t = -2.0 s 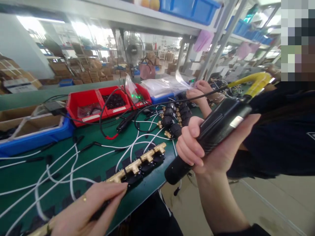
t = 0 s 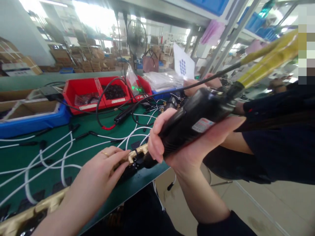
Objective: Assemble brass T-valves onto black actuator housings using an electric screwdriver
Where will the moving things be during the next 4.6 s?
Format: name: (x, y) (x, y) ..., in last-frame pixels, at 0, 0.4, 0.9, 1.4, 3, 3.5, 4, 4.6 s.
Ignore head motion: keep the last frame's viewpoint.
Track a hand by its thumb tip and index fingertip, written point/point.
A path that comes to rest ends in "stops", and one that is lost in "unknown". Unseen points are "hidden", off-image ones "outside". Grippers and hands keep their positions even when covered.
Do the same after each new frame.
black electric screwdriver: (186, 126) (141, 124) (141, 127) (139, 127) (105, 143) (116, 133) (99, 141) (71, 153)
left hand: (129, 161)/(132, 156) (127, 158)/(134, 163) (129, 158)/(137, 160) (129, 158)/(136, 159) unknown

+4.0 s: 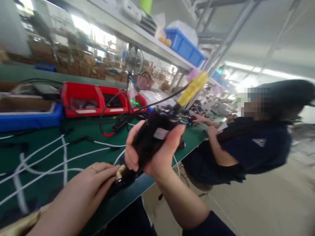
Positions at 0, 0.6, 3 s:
black electric screwdriver: (153, 136) (143, 140) (116, 152)
left hand: (112, 176)/(121, 173) (114, 172)/(125, 175) (105, 177)/(111, 189)

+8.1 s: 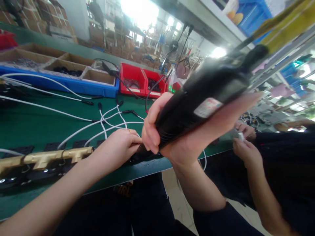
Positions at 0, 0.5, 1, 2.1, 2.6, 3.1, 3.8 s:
black electric screwdriver: (194, 107) (186, 108) (178, 109) hidden hidden hidden hidden
left hand: (139, 143)/(144, 151) (130, 150)/(130, 157) (131, 149)/(127, 158) (118, 148)/(125, 154) (119, 147)/(125, 158) (116, 149)/(122, 157) (106, 156)/(109, 163)

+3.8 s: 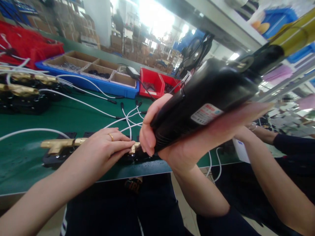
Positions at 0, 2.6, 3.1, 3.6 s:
left hand: (132, 148)/(133, 155) (125, 148)/(134, 154) (116, 149)/(125, 148) (116, 150)/(120, 154)

